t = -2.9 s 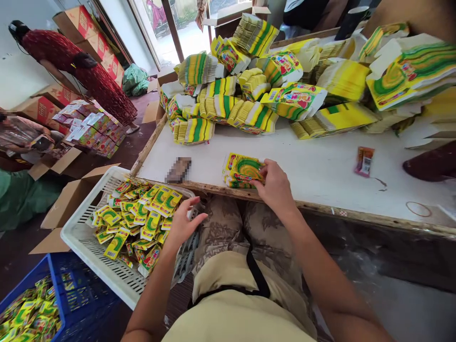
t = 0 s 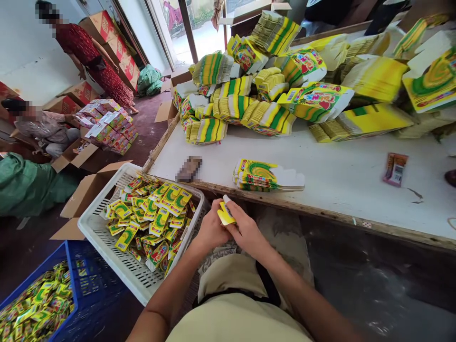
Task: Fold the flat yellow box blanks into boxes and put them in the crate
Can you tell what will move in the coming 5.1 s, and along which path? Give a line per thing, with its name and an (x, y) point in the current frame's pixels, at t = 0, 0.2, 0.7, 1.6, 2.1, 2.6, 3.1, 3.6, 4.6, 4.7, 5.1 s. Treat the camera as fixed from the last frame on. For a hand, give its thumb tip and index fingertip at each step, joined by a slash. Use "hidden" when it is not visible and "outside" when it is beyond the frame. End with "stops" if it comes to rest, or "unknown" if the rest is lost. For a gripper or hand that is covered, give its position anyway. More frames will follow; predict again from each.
yellow box blank: (226, 214) (228, 211) (229, 212) (226, 208) (156, 199) hidden hidden hidden hidden hidden hidden
yellow box blank: (265, 172) (265, 172) (265, 172) (265, 172) (265, 172) (257, 171) (256, 173) (258, 170) (208, 207) (209, 206) (229, 204)
left hand: (230, 227)/(231, 207) (224, 224)/(223, 204) (227, 222)/(230, 204) (224, 220)/(225, 200) (165, 202)/(150, 192) (190, 207)/(186, 199) (148, 225)/(141, 224) (156, 233)/(156, 231) (194, 202)/(210, 195) (195, 203)/(211, 195) (210, 204)/(219, 185)
right hand: (224, 221)/(221, 200) (233, 214)/(223, 200) (233, 209)/(231, 211) (233, 217)/(224, 212) (267, 179)/(270, 165) (266, 178)/(269, 169) (263, 174)/(270, 171) (261, 173)/(279, 166) (217, 222)/(219, 210) (219, 220)/(221, 208) (248, 207)/(240, 207)

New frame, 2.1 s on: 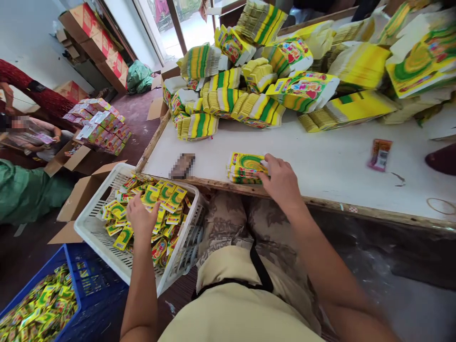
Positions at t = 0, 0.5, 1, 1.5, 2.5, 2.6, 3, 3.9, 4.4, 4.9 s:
yellow box blank: (252, 164) (247, 163) (246, 166) (248, 162) (198, 201) (199, 200) (219, 198) (226, 210) (214, 209) (218, 209)
left hand: (159, 200)/(144, 191) (186, 203)/(182, 196) (145, 223)/(139, 222) (153, 230)/(153, 228) (185, 197)/(202, 190) (186, 198)/(203, 190) (200, 199)/(210, 179) (229, 226)/(229, 200) (223, 220)/(217, 201) (221, 222)/(221, 200)
right hand: (258, 171)/(261, 157) (257, 170)/(261, 161) (254, 167)/(261, 163) (252, 166)/(269, 158) (210, 216)/(212, 204) (212, 214)/(214, 203) (239, 200)/(232, 200) (227, 205)/(222, 192) (225, 214)/(213, 203) (221, 220)/(214, 213)

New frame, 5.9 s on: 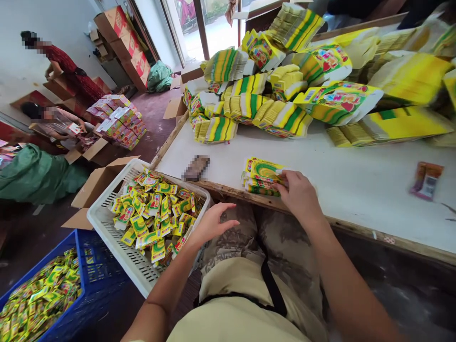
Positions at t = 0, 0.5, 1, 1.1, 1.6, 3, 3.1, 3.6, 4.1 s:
yellow box blank: (268, 172) (258, 180) (222, 200) (229, 199) (231, 216) (235, 221) (236, 217) (199, 209) hidden
left hand: (239, 223)/(237, 207) (245, 221)/(241, 197) (206, 194)/(221, 191) (217, 198)/(225, 192) (238, 243)/(232, 200) (237, 233)/(236, 211) (236, 231)/(236, 208) (203, 219)/(195, 201) (216, 218)/(213, 201)
right hand: (276, 181)/(276, 175) (257, 191)/(270, 182) (230, 217)/(231, 206) (236, 211)/(238, 205) (243, 220)/(231, 221) (239, 230)/(231, 225) (239, 227)/(233, 221) (249, 203)/(252, 185) (279, 180)/(286, 169)

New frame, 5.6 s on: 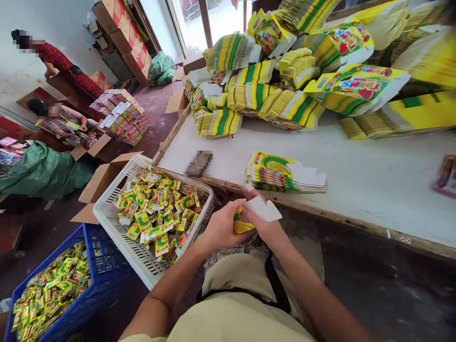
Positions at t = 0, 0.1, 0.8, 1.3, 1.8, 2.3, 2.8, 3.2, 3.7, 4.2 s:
yellow box blank: (248, 217) (248, 219) (237, 218) (239, 218) (179, 195) hidden hidden hidden hidden hidden
yellow box blank: (282, 166) (282, 166) (282, 166) (282, 166) (271, 166) (225, 199) (221, 199) (230, 199) (239, 210) (239, 222)
left hand: (251, 233)/(244, 202) (251, 233)/(246, 203) (242, 231)/(236, 205) (240, 231)/(241, 205) (187, 201)/(172, 183) (221, 224)/(218, 189) (217, 205)/(223, 198) (216, 197)/(223, 196) (246, 232)/(236, 200) (243, 236)/(242, 211)
right hand: (244, 206)/(248, 186) (241, 208)/(238, 192) (243, 227)/(229, 221) (237, 227)/(228, 222) (281, 174)/(283, 164) (236, 208)/(245, 193) (226, 218)/(232, 204) (244, 209)/(241, 209) (247, 211)/(255, 184) (234, 227)/(227, 201)

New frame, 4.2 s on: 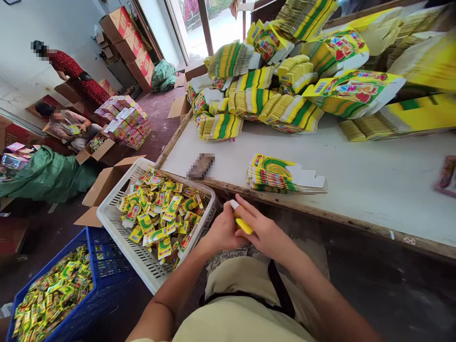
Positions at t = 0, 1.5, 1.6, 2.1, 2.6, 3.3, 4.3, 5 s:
yellow box blank: (282, 169) (277, 166) (269, 170) (216, 200) (213, 204) (230, 213) (235, 216) (238, 212)
left hand: (246, 238)/(244, 213) (197, 210)/(193, 201) (221, 217)/(217, 198) (204, 197)/(219, 196) unknown
right hand: (237, 228)/(230, 203) (285, 176)/(289, 164) (272, 183)/(283, 170) (222, 223)/(227, 205) (224, 224)/(219, 216) (245, 216)/(233, 216) (238, 222)/(227, 207) (238, 223)/(230, 212)

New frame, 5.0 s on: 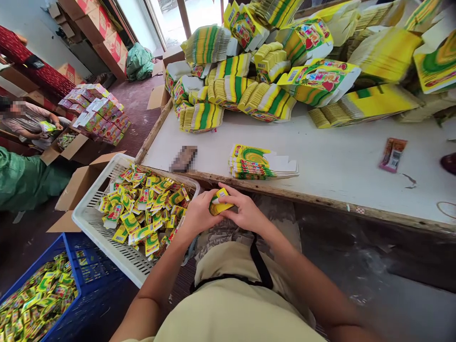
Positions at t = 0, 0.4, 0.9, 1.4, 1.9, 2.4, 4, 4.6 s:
yellow box blank: (220, 201) (173, 196) hidden hidden hidden hidden hidden hidden
yellow box blank: (259, 158) (255, 157) (211, 193) (209, 189) (218, 201) (229, 207) hidden hidden
yellow box blank: hidden hidden (259, 160) (259, 160) (259, 160) (259, 160) (247, 159) (206, 191)
left hand: (220, 214)/(221, 193) (183, 198)/(169, 184) (211, 200)/(214, 180) (210, 195)/(208, 188) (224, 225)/(215, 189) (231, 220)/(229, 197) (222, 214)/(213, 187) unknown
right hand: (222, 212)/(214, 202) (260, 165)/(263, 155) (219, 201)/(227, 179) (220, 200)/(219, 197) (227, 204)/(219, 206) (223, 201)/(217, 187) (251, 173)/(261, 158) (213, 208)/(214, 198)

